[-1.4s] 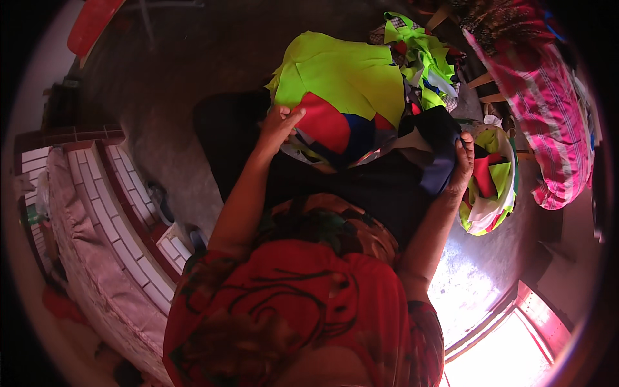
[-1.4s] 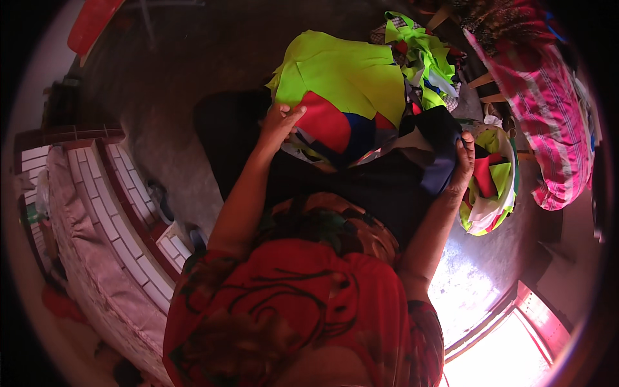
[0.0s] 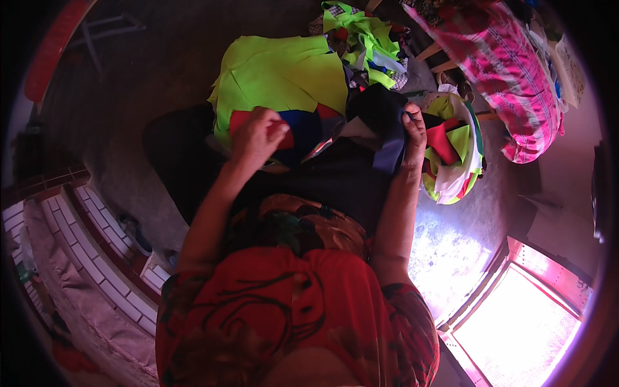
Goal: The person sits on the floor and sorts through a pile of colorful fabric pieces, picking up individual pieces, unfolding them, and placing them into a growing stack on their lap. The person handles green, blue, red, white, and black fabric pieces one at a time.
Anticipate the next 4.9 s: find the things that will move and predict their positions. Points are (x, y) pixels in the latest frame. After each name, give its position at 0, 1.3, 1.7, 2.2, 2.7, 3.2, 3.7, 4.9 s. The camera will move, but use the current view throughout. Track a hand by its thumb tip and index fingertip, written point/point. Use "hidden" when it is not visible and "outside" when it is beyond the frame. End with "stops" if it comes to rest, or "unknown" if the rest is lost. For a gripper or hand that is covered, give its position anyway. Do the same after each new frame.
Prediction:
light gray fabric piece: (358, 129) (306, 99) (288, 67) (288, 42) (281, 118) (276, 121) (249, 116) (275, 129)
dark navy fabric piece: (387, 126) (386, 128) (387, 136) stops
left hand: (283, 128)/(274, 120) (287, 83)/(287, 77) (245, 66)/(249, 47) (233, 42)/(241, 10) (237, 111)/(231, 98) (242, 113)/(234, 105) (311, 119)/(305, 107) (300, 131)/(320, 125)
right hand: (403, 117)/(404, 106) (406, 114)/(408, 102) (406, 131)/(410, 121) (403, 128)/(406, 117) stops

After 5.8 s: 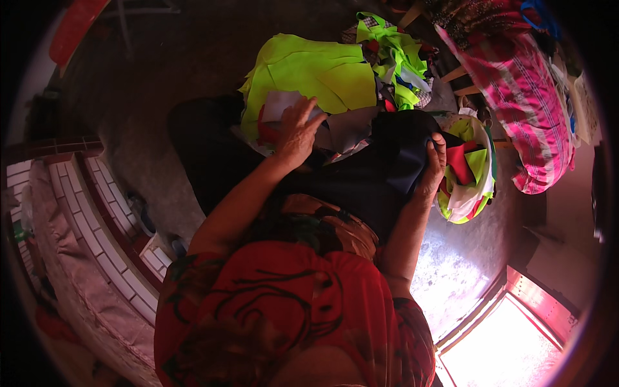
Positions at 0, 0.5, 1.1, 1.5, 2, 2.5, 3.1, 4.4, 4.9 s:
dark navy fabric piece: (408, 155) (408, 153) (387, 156) (373, 141) (339, 117) (302, 112) (303, 110) (325, 116) (325, 116)
left hand: (312, 131)/(324, 116) (315, 134)/(326, 118) (365, 152)/(366, 150) (357, 136)/(354, 139) (319, 116)/(322, 95) (252, 110)/(251, 93) (256, 120)/(247, 114) (319, 116)/(319, 93) (315, 120)/(325, 100)
right hand: (428, 144)/(431, 133) (427, 142)/(431, 132) (407, 147)/(404, 129) (376, 166)/(391, 123) (373, 157)/(371, 142) (378, 139)/(376, 126) (367, 119)/(360, 105) (336, 125)/(347, 116) (329, 128)/(341, 116)

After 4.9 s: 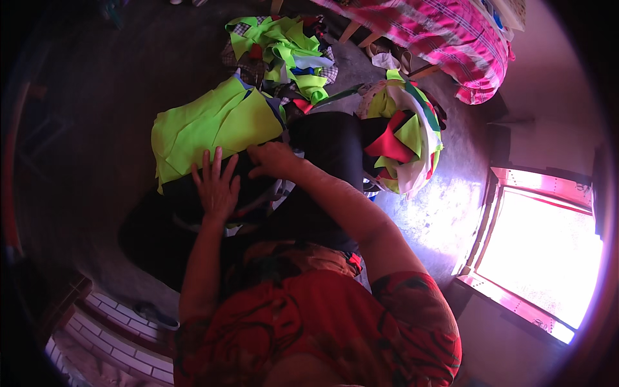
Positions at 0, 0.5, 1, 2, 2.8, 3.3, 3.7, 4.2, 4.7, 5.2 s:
white fabric piece: (418, 170) (418, 170) (421, 171) (426, 174) (439, 184) (327, 214) (258, 156) (227, 159) (233, 186) (229, 179)
neon green fabric piece: hidden hidden hidden (435, 126) (473, 154) (295, 176) (289, 186) (278, 181) (275, 171) (302, 134)
right hand: (252, 176)/(256, 158) (254, 174)/(258, 156) (396, 122)/(409, 107) (453, 133)/(451, 131) (499, 156)/(493, 140) (312, 144)/(287, 136) (306, 167)/(280, 157) (286, 161)/(280, 158) (289, 142)/(281, 147) (328, 116)/(317, 115)

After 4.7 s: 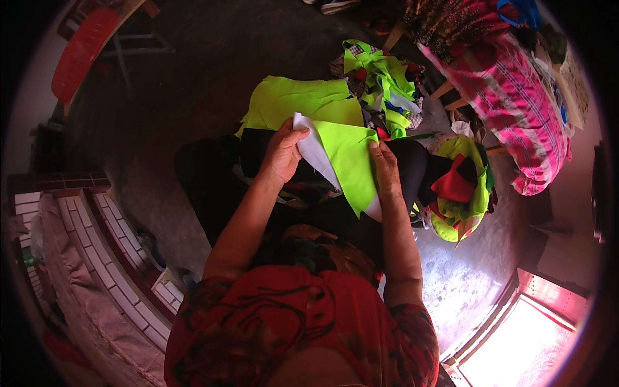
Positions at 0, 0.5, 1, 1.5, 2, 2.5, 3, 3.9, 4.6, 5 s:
white fabric piece: (315, 151) (320, 138) (293, 101) (320, 81) (296, 106) (292, 107) (295, 107) (288, 107) stops
neon green fabric piece: (350, 162) (384, 142) (405, 159) (406, 158) (407, 158) (407, 159) (399, 156) (366, 153) (342, 113) (341, 113)
left hand: (305, 130)/(309, 115) (288, 118)/(288, 101) (287, 82)/(281, 67) (275, 84)/(267, 69) (253, 118)/(243, 106) (249, 125)/(238, 112) (250, 127)/(241, 114) (350, 161)/(355, 144) (329, 122)/(326, 109) (328, 132)/(324, 113)
right hand: (372, 142)/(363, 145) (409, 135)/(400, 133) (429, 148)/(421, 138) (430, 149)/(422, 137) (430, 148)/(421, 137) (430, 148)/(420, 137) (427, 148)/(414, 137) (397, 146)/(387, 132) stops

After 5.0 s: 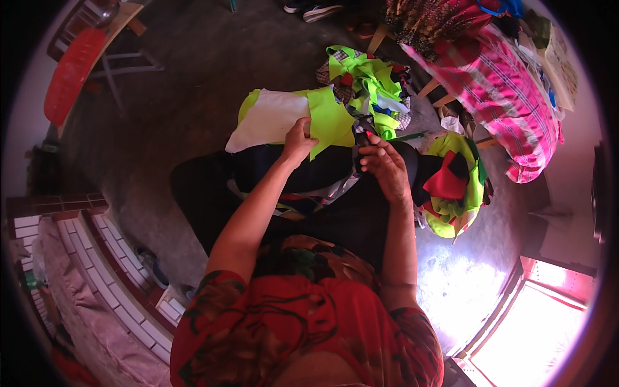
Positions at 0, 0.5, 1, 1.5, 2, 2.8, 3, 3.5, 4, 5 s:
dark green fabric piece: (480, 164) (480, 164) (480, 164) (475, 160) (420, 139) (328, 172) (318, 157) (269, 89) (266, 114) (263, 115)
left hand: (319, 141)/(313, 122) (316, 157)/(320, 135) (318, 157)/(320, 135) (320, 158)/(321, 135) (328, 156)/(321, 133) (314, 166)/(319, 156) (307, 158)/(309, 148) (260, 101)/(259, 91) (255, 116)/(248, 113) (256, 142)/(252, 126)
right hand: (382, 150)/(372, 138) (376, 150)/(367, 139) (411, 169)/(408, 159) (482, 171)/(483, 176) (459, 152)/(452, 135) (347, 172)/(350, 153) (351, 169)/(356, 150) (345, 173)/(340, 164) (345, 172)/(340, 165) (454, 177)/(461, 170)

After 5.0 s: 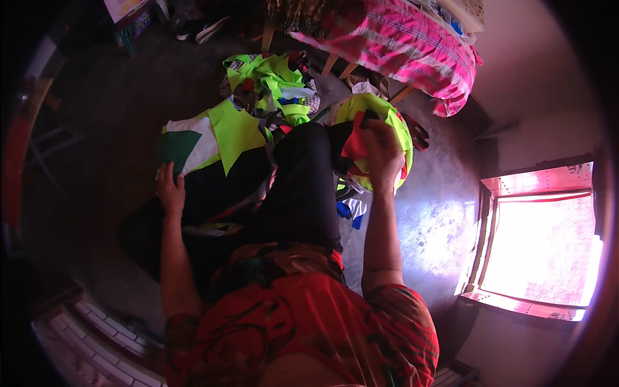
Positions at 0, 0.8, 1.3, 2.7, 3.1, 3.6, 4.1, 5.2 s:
small red fabric piece: (356, 141) (355, 131) (367, 128) (206, 125) (206, 127) stops
right hand: (366, 133)/(370, 124) (344, 142)/(361, 136) (362, 141)/(367, 140) (213, 119)/(211, 114) (210, 117)/(199, 108) (202, 160)/(199, 132) (304, 126)/(302, 110) (383, 135)/(382, 133)

